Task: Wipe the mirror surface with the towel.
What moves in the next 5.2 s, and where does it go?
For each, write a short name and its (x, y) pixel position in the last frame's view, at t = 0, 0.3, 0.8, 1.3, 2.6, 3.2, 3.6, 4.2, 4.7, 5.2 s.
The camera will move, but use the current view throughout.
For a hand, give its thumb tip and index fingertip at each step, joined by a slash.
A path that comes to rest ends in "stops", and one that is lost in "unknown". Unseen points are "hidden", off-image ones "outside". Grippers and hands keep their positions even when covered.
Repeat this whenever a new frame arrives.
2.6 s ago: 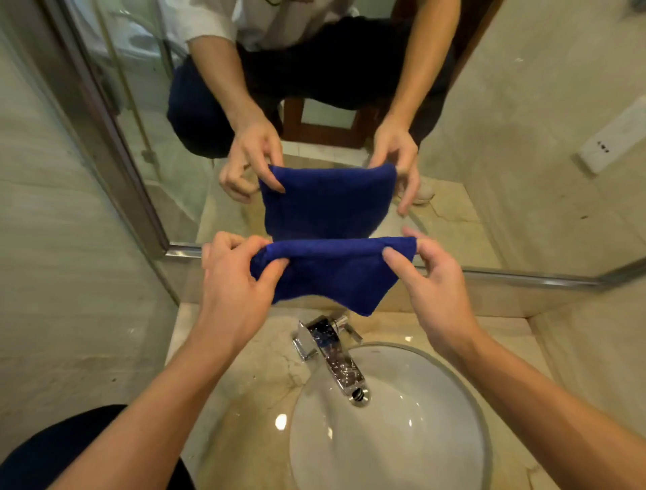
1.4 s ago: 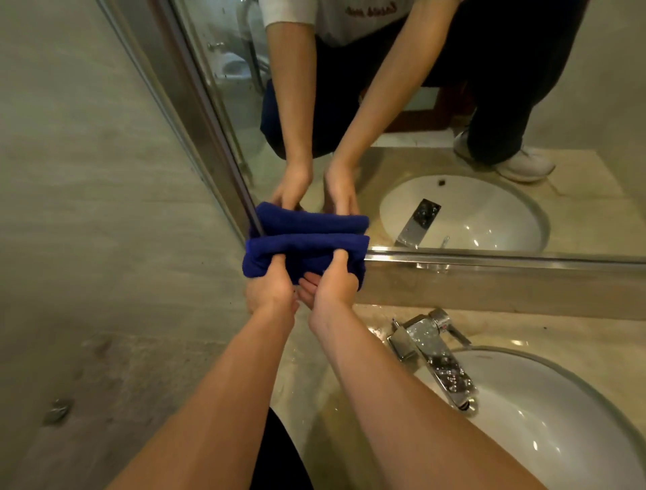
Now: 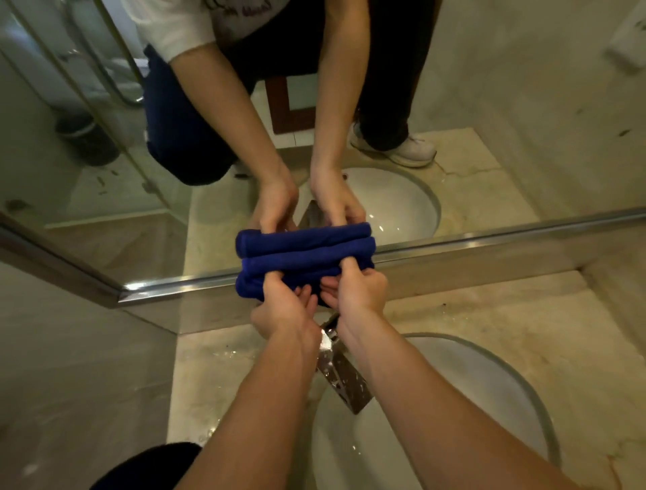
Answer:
blue towel: (306, 270) (289, 273) (333, 264) (471, 242) (291, 273) (443, 304) (418, 304) (456, 257) (332, 276) (215, 289)
left hand: (286, 270)/(287, 277) (272, 271)/(269, 277) (317, 256)/(309, 264) (446, 239)/(457, 245) (263, 277)/(262, 285) (414, 289)/(412, 291) (384, 273)/(406, 274) (439, 244)/(415, 238) (300, 264)/(287, 257) (168, 277)/(172, 277)
right hand: (342, 261)/(334, 267) (330, 261)/(322, 266) (374, 248)/(359, 259) (508, 240)/(494, 244) (330, 252)/(332, 266) (488, 275)/(503, 292) (449, 279)/(428, 296) (470, 239)/(476, 226) (350, 255)/(370, 243) (228, 274)/(253, 268)

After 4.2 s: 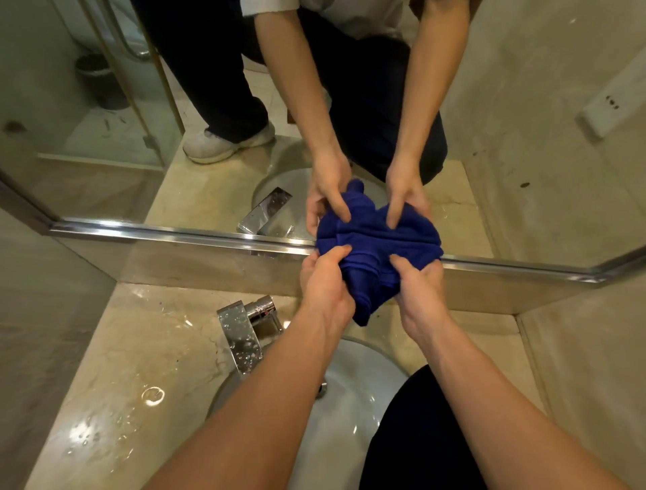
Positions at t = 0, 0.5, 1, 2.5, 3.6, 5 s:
blue towel: (373, 266) (255, 255) (144, 240) (249, 252) (470, 216) hidden
left hand: (357, 249)/(344, 240) (227, 236)/(221, 228) (98, 216)/(111, 220) (222, 233)/(207, 222) (450, 168)/(428, 164) unknown
right hand: (388, 252)/(401, 243) (275, 240)/(300, 234) (158, 229)/(185, 230) (268, 235)/(285, 223) (547, 170)/(545, 156) unknown

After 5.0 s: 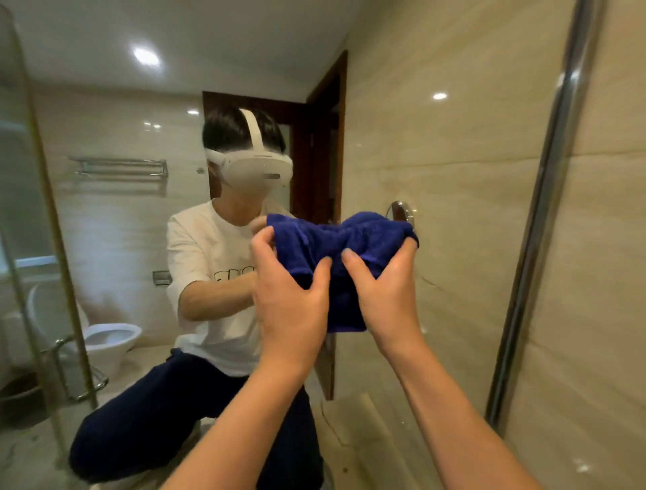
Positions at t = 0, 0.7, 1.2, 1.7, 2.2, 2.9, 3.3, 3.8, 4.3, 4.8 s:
blue towel: (339, 265) (346, 227) (347, 248) (361, 174) (313, 251) (194, 260) (112, 109) (50, 276) outside outside
left hand: (328, 256)/(281, 226) (333, 208)/(291, 178) (330, 231)/(298, 199) (347, 134)/(306, 101) (299, 228)/(263, 200) (175, 235)/(123, 213) (61, 49)/outside (25, 247)/outside outside outside
right hand: (345, 249)/(376, 236) (351, 200)/(387, 196) (351, 222)/(384, 223) (368, 133)/(402, 144) (321, 218)/(358, 219) (197, 221)/(242, 222) (106, 32)/(175, 42) (42, 222)/(106, 219) outside outside

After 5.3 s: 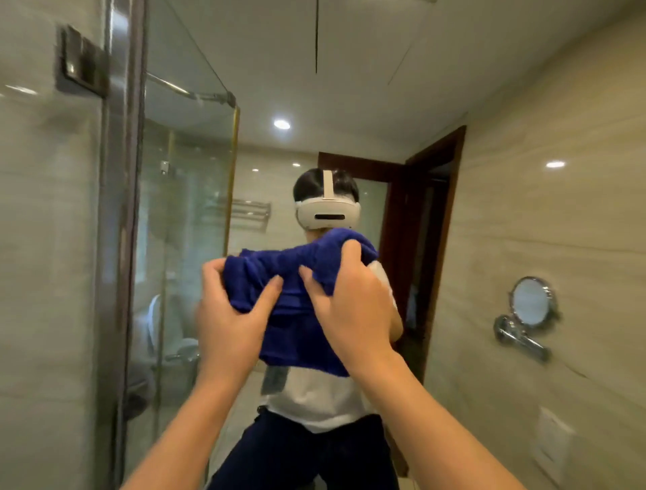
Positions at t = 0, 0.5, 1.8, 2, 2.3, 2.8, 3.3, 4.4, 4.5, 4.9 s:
blue towel: (297, 305) (479, 256) outside outside outside outside outside outside outside outside
left hand: (280, 279)/(245, 270) (469, 220)/(429, 202) outside outside outside outside outside outside outside outside
right hand: (300, 266)/(333, 262) (494, 214)/(525, 222) outside outside outside outside outside outside outside outside

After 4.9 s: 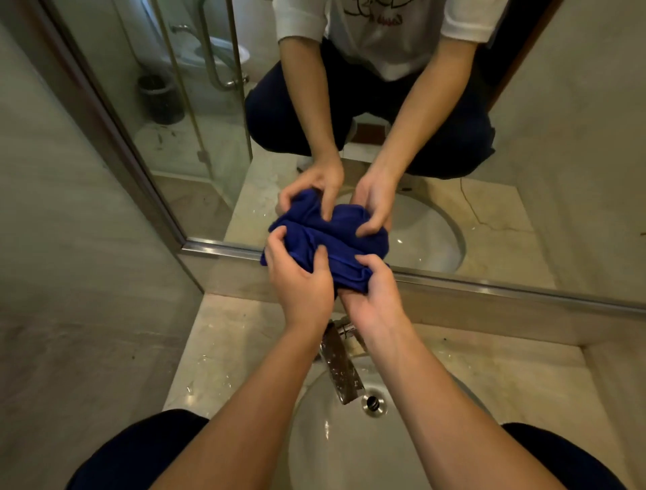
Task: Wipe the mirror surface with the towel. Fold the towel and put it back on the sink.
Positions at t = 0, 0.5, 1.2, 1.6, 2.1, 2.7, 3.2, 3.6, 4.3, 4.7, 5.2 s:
blue towel: (325, 260) (348, 327) (400, 302) (403, 276) (347, 256) (211, 236) (278, 254) (355, 267) (508, 295) (620, 362) outside
left hand: (323, 244)/(293, 225) (314, 288)/(297, 268) (374, 283)/(388, 277) (392, 282)/(363, 264) (327, 254)/(306, 248) (184, 233)/(170, 239) (252, 248)/(237, 251) (332, 260)/(317, 262) (499, 295)/(485, 286) (565, 314)/(557, 333) outside
right hand: (347, 258)/(343, 244) (378, 295)/(379, 302) (437, 298)/(424, 284) (412, 267)/(419, 266) (367, 241)/(379, 245) (223, 232)/(232, 234) (306, 251)/(310, 242) (382, 255)/(383, 250) (534, 281)/(530, 278) outside outside

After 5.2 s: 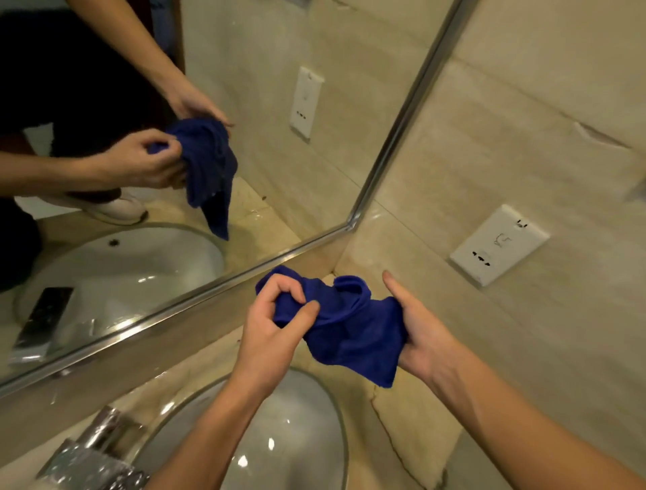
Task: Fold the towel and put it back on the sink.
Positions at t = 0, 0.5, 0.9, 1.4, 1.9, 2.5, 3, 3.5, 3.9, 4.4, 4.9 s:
blue towel: (345, 325) (297, 316) (341, 347) (342, 339) (356, 336) (348, 341) (306, 339) (308, 325) (325, 304) (335, 306) (353, 281)
left hand: (317, 302)/(301, 305) (272, 298)/(266, 240) (282, 332)/(342, 350) (274, 329)/(320, 352) (323, 319)/(347, 320) (301, 321)/(319, 314) (320, 282)/(307, 274) (301, 264)/(319, 244) (288, 277)/(268, 272) (294, 277)/(307, 229) (304, 254)/(303, 247)
right hand: (379, 271)/(348, 299) (332, 287)/(312, 293) (358, 297)/(369, 265) (370, 292)/(358, 282) (393, 292)/(382, 240) (381, 307)/(373, 251) (359, 315)/(345, 305) (346, 300)/(324, 286) (385, 288)/(389, 264) (376, 318)/(364, 288) (395, 273)/(409, 271)

